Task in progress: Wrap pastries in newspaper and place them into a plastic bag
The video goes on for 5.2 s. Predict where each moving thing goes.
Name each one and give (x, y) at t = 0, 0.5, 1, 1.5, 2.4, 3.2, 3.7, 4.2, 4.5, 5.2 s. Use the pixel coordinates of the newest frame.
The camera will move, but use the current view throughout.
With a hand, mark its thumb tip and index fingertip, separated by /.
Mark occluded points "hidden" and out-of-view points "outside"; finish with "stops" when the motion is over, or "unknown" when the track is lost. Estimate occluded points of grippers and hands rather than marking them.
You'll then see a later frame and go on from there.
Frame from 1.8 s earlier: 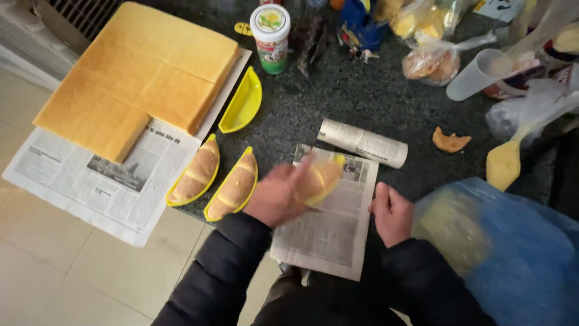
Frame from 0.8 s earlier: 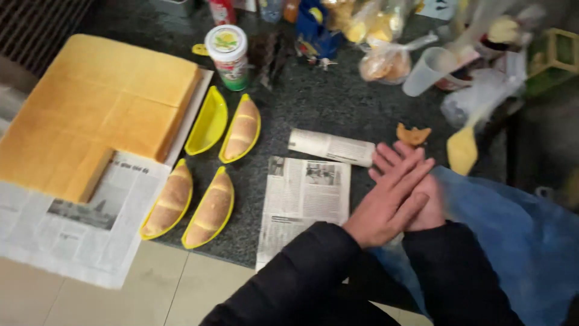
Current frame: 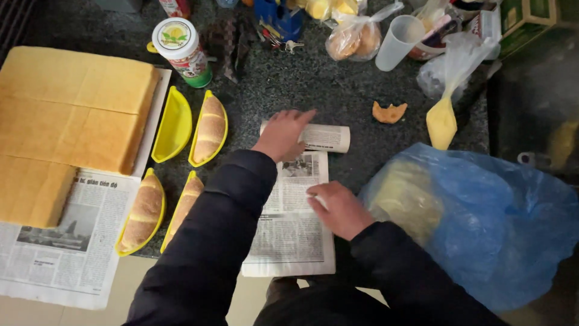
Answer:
newspaper wrapper with blue headline: (306, 138) (304, 133) (285, 176) (285, 170) (283, 180) (285, 181) (283, 171) (281, 199) (280, 217) (284, 214)
left hand: (304, 143)/(314, 112) (304, 151)/(323, 111) (286, 185)/(305, 162) (286, 175)/(305, 156) (281, 191)/(289, 179) (292, 176)/(287, 156) (279, 141)/(274, 141) (284, 216)/(284, 213) (277, 272)/(279, 265) (190, 185)/(188, 181)
right hand: (308, 201)/(306, 192) (304, 211)/(303, 199) (306, 218)/(307, 209) (304, 217)/(305, 209) (288, 211)/(289, 192) (286, 223)/(286, 201) (282, 204)/(284, 186) (336, 195)/(334, 192) (347, 183)/(344, 179) (305, 209)/(304, 200)

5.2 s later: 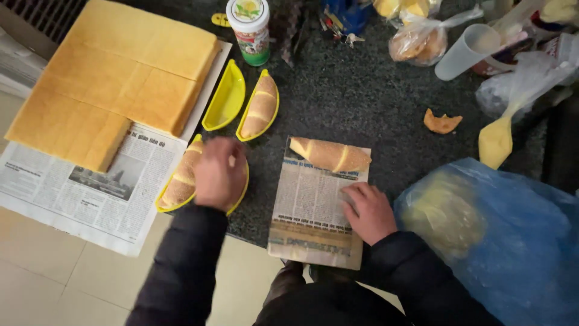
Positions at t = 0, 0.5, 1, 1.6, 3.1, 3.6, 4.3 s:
yellow banana-shaped tray: (225, 97) (228, 89) (299, 156) (334, 204) (334, 204) (323, 210) (319, 211)
striped rolled pastry: (330, 155) (330, 155) (330, 155) (330, 155) (342, 201) (332, 205) (323, 207)
left hand: (240, 156)/(240, 152) (227, 124)/(229, 109) (277, 186)/(280, 185) (320, 187)/(331, 173) (332, 223)/(351, 185) (321, 227)/(316, 179) (294, 219)/(279, 198)
right hand: (343, 202)/(343, 193) (367, 190)/(362, 197) (406, 180)/(407, 167) (399, 185)/(398, 174) (393, 190)/(391, 179) (347, 222)/(348, 178) (340, 224)/(342, 187)

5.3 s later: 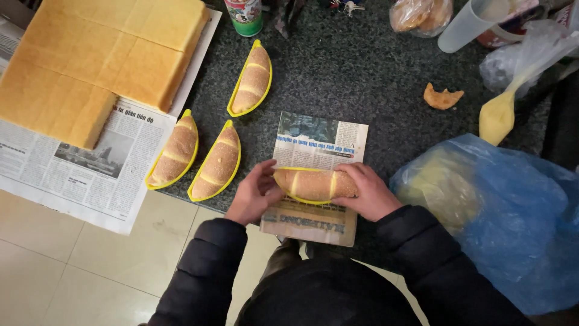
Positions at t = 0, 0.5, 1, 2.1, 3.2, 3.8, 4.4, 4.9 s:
striped rolled pastry: (314, 184) (314, 183) (310, 184) (312, 186) (310, 191) (306, 193) stops
left hand: (283, 195)/(276, 162) (295, 200)/(275, 153) (289, 194)/(280, 153) (341, 194)/(336, 185) (292, 199)/(293, 176) (292, 204)/(290, 183) (275, 201)/(267, 183) (275, 204)/(266, 176)
right hand: (334, 205)/(335, 169) (333, 203)/(335, 167) (321, 202)/(327, 172) (344, 182)/(343, 183) (335, 194)/(334, 172) (322, 204)/(325, 180) (330, 198)/(334, 176) (331, 199)/(335, 173)

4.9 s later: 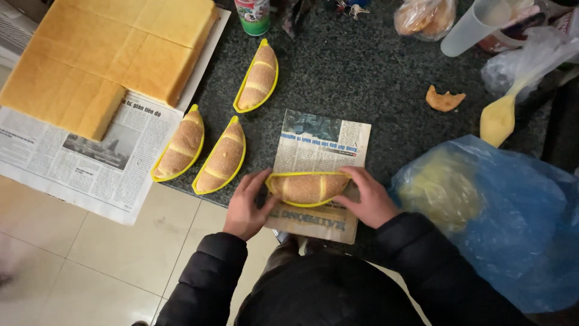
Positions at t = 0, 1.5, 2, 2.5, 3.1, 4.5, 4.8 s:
yellow banana-shaped tray: (308, 190) (215, 69) (210, 77) stops
striped rolled pastry: (308, 187) (214, 67) (209, 75) stops
newspaper wrapper with blue headline: (320, 175) (320, 175) (320, 179) (320, 179) (319, 180) (335, 155) (332, 154)
left hand: (279, 197)/(270, 169) (218, 72)/(195, 51) (286, 219)/(266, 193) (277, 211)/(260, 207) (278, 211)/(263, 208) (288, 176)/(287, 173) (288, 178)/(287, 172)
right hand: (333, 194)/(339, 168) (361, 194)/(365, 189) (357, 217)/(373, 204) (358, 219)/(372, 205) (360, 224)/(375, 212) (367, 192)/(380, 189) (369, 173)/(383, 175)

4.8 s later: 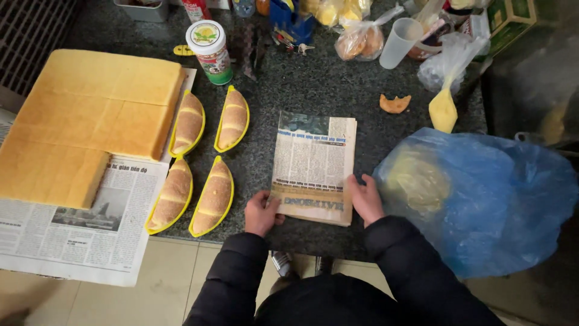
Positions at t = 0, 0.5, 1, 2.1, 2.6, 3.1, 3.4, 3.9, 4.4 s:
blue plastic bag: (473, 201) (473, 201) (473, 201) (473, 201) (473, 201) (465, 209) (464, 211) (477, 203) (505, 213)
clear plastic banana-shaped lids: hidden hidden hidden hidden hidden hidden (488, 230) (493, 223) (555, 248)
left hand: (279, 199)/(277, 195) (277, 194)/(275, 190) (272, 199)/(267, 197) (294, 274)/(296, 249) (532, 285)/(541, 272) (437, 226)/(425, 207) (404, 222)/(402, 195) (485, 228)/(484, 231) outside
right hand: (351, 176)/(364, 177) (348, 181)/(359, 178) (354, 184)/(364, 180) (324, 291)/(295, 251) (544, 260)/(521, 258) (498, 248)/(495, 253) (518, 237)/(513, 202) (521, 229)/(507, 203) (555, 222)/(524, 204)

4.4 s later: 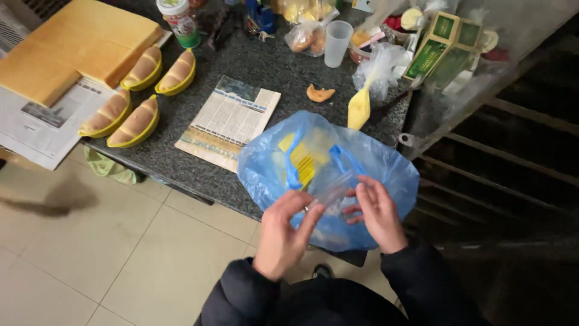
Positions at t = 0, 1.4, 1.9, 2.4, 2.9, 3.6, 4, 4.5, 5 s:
clear plastic banana-shaped lids: (330, 195) (318, 171) (320, 175) (336, 188) (325, 169) (325, 178) (333, 176) (358, 164) (322, 186)
left hand: (324, 207)/(319, 210) (293, 182)/(299, 186) (294, 190)/(300, 196) (290, 209)/(301, 213) (314, 186)/(313, 188) (327, 189)/(327, 179) (331, 184)/(333, 175) (335, 164)/(334, 179) (338, 174)/(338, 159)
right hand: (359, 186)/(356, 176) (342, 169)/(353, 152) (352, 149)/(366, 130) (348, 161)/(356, 150) (332, 163)/(356, 133) (325, 178)/(333, 139) (340, 179)/(348, 143) (371, 169)/(374, 137) (325, 189)/(329, 143)

